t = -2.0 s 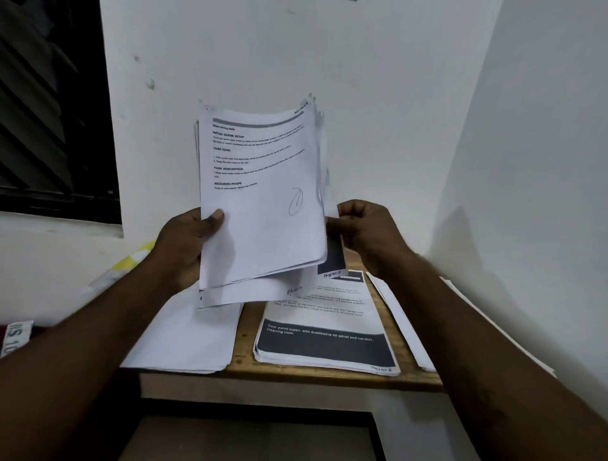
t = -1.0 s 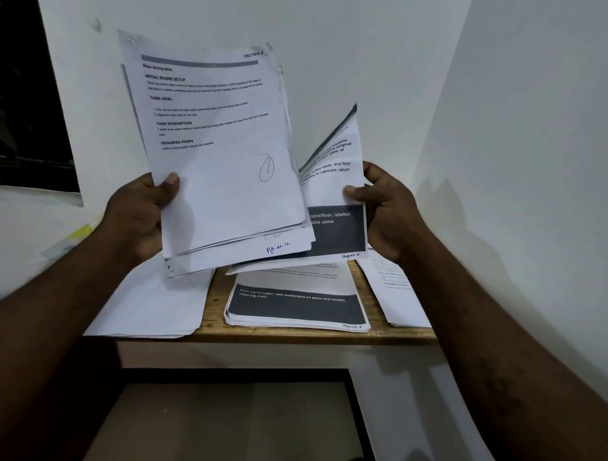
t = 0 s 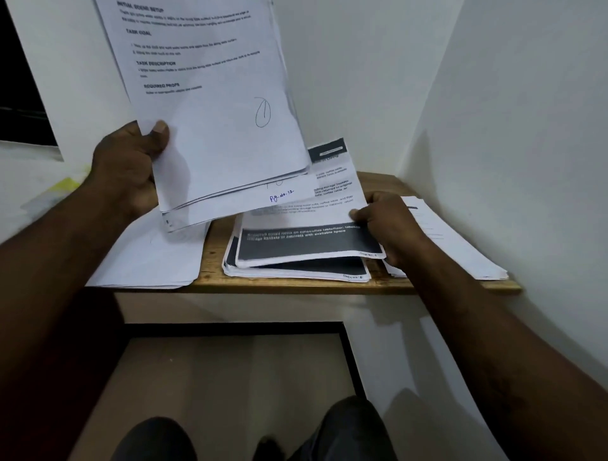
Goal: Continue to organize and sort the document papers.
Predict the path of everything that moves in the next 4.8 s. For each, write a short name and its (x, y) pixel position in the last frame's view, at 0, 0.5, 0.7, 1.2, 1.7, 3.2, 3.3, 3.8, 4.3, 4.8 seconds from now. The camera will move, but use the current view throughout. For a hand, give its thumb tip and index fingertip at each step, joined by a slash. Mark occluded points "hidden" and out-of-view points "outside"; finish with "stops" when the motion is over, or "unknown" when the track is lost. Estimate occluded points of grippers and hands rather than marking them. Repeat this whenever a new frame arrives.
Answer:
stack of printed papers: (209, 100) (214, 104) (213, 102) (225, 106) (253, 122) (283, 148) (285, 144) (273, 92) (261, 106) (247, 120)
sheet with wide dark footer: (304, 209) (280, 227) (278, 228) (289, 226) stops
sheet marked with circled 1: (209, 90) (214, 94) (212, 94) (225, 98) (253, 112) (286, 148) (288, 144) (275, 90) (277, 86) (266, 106)
left hand: (166, 127)/(170, 122) (166, 129)/(171, 126) (165, 129)/(171, 126) (176, 132)/(182, 126) (199, 139)/(208, 133) (249, 179)/(250, 166) (249, 178)/(247, 168) (234, 131)/(236, 122) (216, 132)/(215, 131) (201, 144)/(205, 142)
right hand: (351, 216)/(345, 207) (339, 221)/(344, 206) (335, 221)/(344, 206) (328, 226)/(337, 214) (359, 162)/(338, 181) (339, 172)/(330, 179) (328, 177)/(329, 171) (340, 115)/(336, 119) (334, 120)/(330, 140) (328, 122)/(321, 153)

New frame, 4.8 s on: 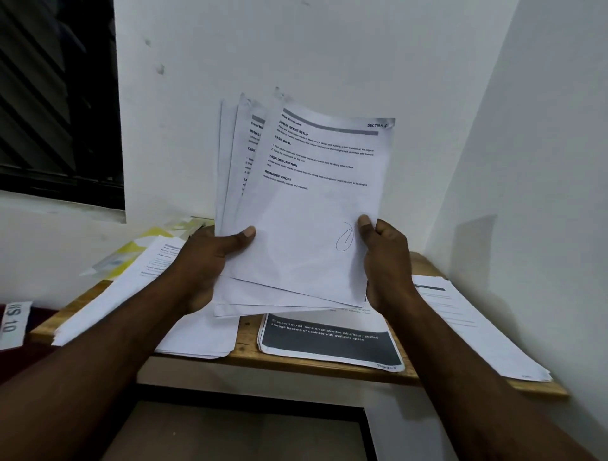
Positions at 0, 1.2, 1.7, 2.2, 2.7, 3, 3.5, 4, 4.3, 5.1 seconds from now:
stack of printed papers: (293, 211) (289, 223) (281, 195) (290, 200) (261, 191) (261, 193) (275, 203) (274, 194) (271, 192) (269, 191)
sheet with narrow dark text box: hidden (357, 273) (353, 246) (365, 260) (338, 281) (326, 296) (321, 316) (316, 315) (317, 314) (324, 307)
sheet marked with circled 1: (310, 202) (305, 214) (287, 187) (296, 193) (268, 184) (267, 186) (280, 194) (279, 186) (276, 184) (275, 183)
left hand: (254, 231)/(255, 226) (252, 240)/(251, 233) (243, 222)/(243, 215) (253, 223)/(251, 214) (237, 218)/(230, 210) (234, 219)/(229, 212) (246, 224)/(241, 218) (243, 218)/(239, 212) (245, 216)/(238, 212) (238, 216)/(230, 213)
right hand: (362, 216)/(353, 240) (342, 253)/(369, 256) (370, 245)/(361, 239) (375, 265)/(371, 250) (372, 292)/(367, 280) (364, 302)/(360, 292) (364, 293)/(385, 273) (325, 352)/(322, 321) (316, 375)/(315, 327) (328, 344)/(322, 340)

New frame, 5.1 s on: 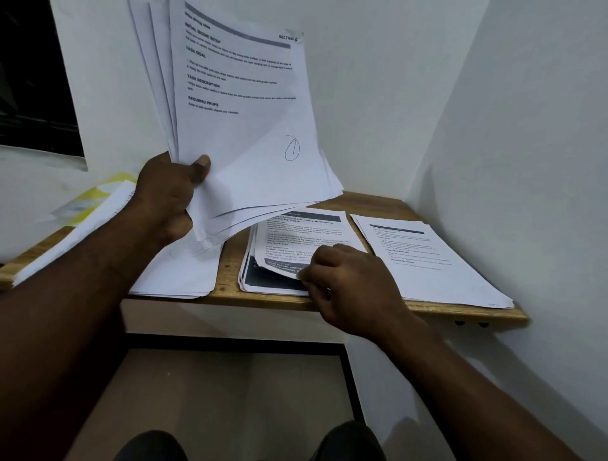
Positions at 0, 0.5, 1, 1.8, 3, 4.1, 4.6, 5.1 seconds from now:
stack of printed papers: (242, 124) (240, 129) (249, 133) (276, 138) (246, 134) (221, 132) (231, 135) (239, 138)
sheet with wide dark footer: hidden hidden hidden hidden (329, 200) (308, 245) (308, 253) (307, 254)
sheet marked with circled 1: (249, 114) (246, 120) (255, 125) (284, 127) (251, 125) (225, 122) (235, 125) (244, 128)
left hand: (209, 152)/(200, 150) (209, 157)/(199, 156) (213, 163)/(207, 159) (228, 168)/(231, 160) (203, 161)/(202, 146) (188, 161)/(179, 151) (197, 163)/(189, 152) (205, 166)/(197, 159)
right hand: (309, 281)/(303, 278) (300, 283)/(294, 278) (318, 245)/(319, 256) (342, 180)/(355, 193) (369, 188)/(367, 190) (348, 230)/(358, 241) (351, 224)/(363, 229) (329, 269)/(333, 244)

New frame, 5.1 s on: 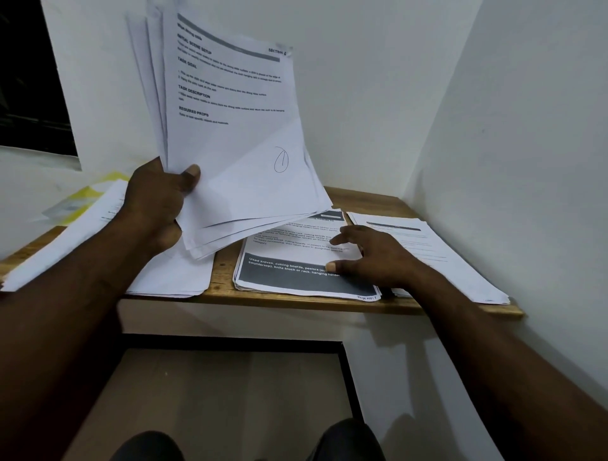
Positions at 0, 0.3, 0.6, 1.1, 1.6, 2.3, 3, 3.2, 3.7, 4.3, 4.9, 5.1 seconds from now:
stack of printed papers: (234, 135) (237, 141) (258, 145) (282, 161) (269, 168) (254, 160) (251, 156) (248, 144) (248, 163) (236, 151) (243, 126) (227, 115)
sheet with wide dark footer: (304, 252) (301, 252) (293, 264) stops
sheet marked with circled 1: (238, 125) (242, 130) (262, 133) (285, 151) (276, 158) (249, 149) (266, 135) (262, 124) (270, 139) (385, 165) (336, 111) (308, 96)
sheet marked with circled 2: hidden hidden hidden hidden hidden hidden (175, 130) (166, 118) (173, 133) (234, 147) (241, 118) (223, 106)
left hand: (199, 163)/(192, 157) (200, 168)/(194, 155) (212, 171)/(211, 158) (238, 197)/(246, 176) (228, 182)/(232, 172) (207, 175)/(210, 163) (204, 169)/(203, 156) (198, 161)/(200, 151) (185, 150)/(198, 157) (173, 151)/(187, 146) (181, 121)/(189, 120) (163, 110)/(170, 109)
right hand: (326, 267)/(330, 242) (326, 261)/(330, 246) (352, 188)/(340, 203) (333, 186)/(334, 187) (330, 197)/(328, 202) (334, 169)/(331, 191) (318, 166)/(327, 160) (308, 161)/(313, 161) (309, 167)/(320, 169) (397, 189)/(400, 190) (323, 151)/(314, 146) (305, 100)/(286, 136)

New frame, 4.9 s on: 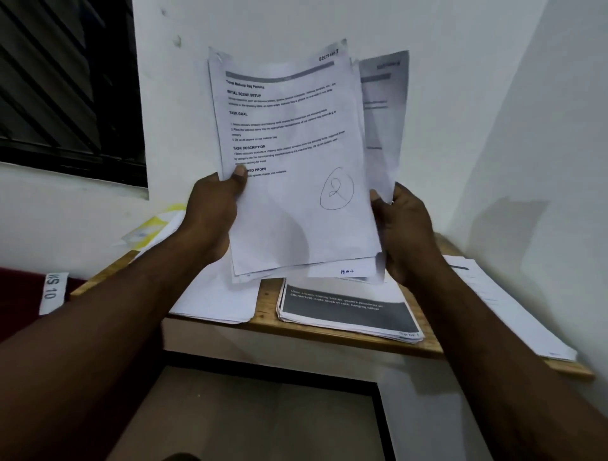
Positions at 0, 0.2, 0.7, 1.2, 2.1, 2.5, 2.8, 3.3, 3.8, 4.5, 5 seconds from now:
stack of printed papers: (295, 169) (283, 161) (280, 136) (260, 155) (137, 171) (90, 154) (51, 145) (67, 155) (83, 160) (182, 176) (124, 164)
sheet marked with circled 1: (380, 157) (355, 145) (355, 137) (323, 110) (208, 156) hidden hidden hidden hidden (270, 189) (242, 243)
sheet marked with circled 2: (295, 163) (281, 156) (277, 131) (258, 145) (281, 177) (284, 198) (218, 246) (193, 261) (194, 271) stops
left hand: (243, 166)/(249, 164) (229, 157)/(234, 156) (232, 149)/(237, 150) (209, 163)/(221, 161) (96, 181)/(105, 181) (58, 176)/(63, 173) (29, 166)/(32, 170) (41, 175)/(45, 178) (59, 182)/(62, 183) (132, 189)/(146, 182) (82, 184)/(88, 178)
right hand: (367, 193)/(359, 187) (353, 150)/(333, 179) (329, 175)/(331, 164) (307, 173)/(328, 175) (326, 199)/(330, 191) (337, 227)/(321, 197) (266, 246)/(263, 230) (225, 255)/(241, 244) (229, 247)/(254, 238) (261, 202)/(255, 199) (280, 212)/(274, 209)

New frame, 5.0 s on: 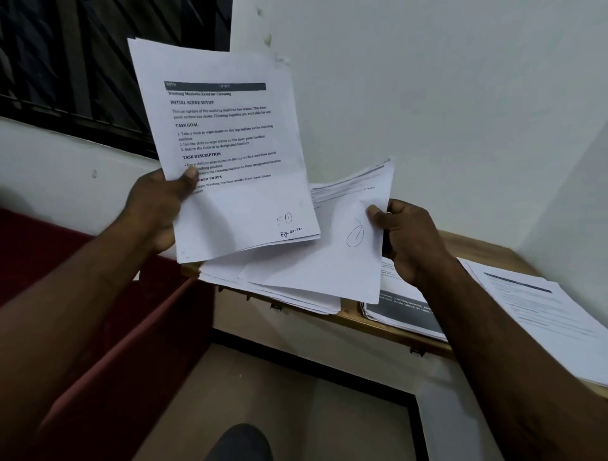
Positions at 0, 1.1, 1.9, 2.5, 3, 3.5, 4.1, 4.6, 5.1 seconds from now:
stack of printed papers: (231, 154) (183, 144) (177, 145) (187, 151) (205, 153) (211, 152) (336, 179) (480, 209) (486, 232)
sheet marked with circled 1: (328, 238) (293, 248) (280, 254) (282, 255) (277, 264) (274, 264) (312, 271) stops
left hand: (197, 170)/(200, 164) (162, 164)/(164, 162) (157, 168)/(159, 163) (168, 173)/(168, 168) (184, 175)/(186, 170) (188, 176)/(191, 169) (293, 186)/(295, 178) (427, 215)/(423, 214) (445, 230)/(451, 215)
right hand: (369, 211)/(362, 208) (352, 223)/(351, 205) (342, 244)/(345, 241) (328, 242)/(344, 250) (319, 273)/(319, 261) (315, 245)/(307, 266) (389, 195)/(411, 184) (540, 228)/(548, 229) (582, 238)/(557, 249)

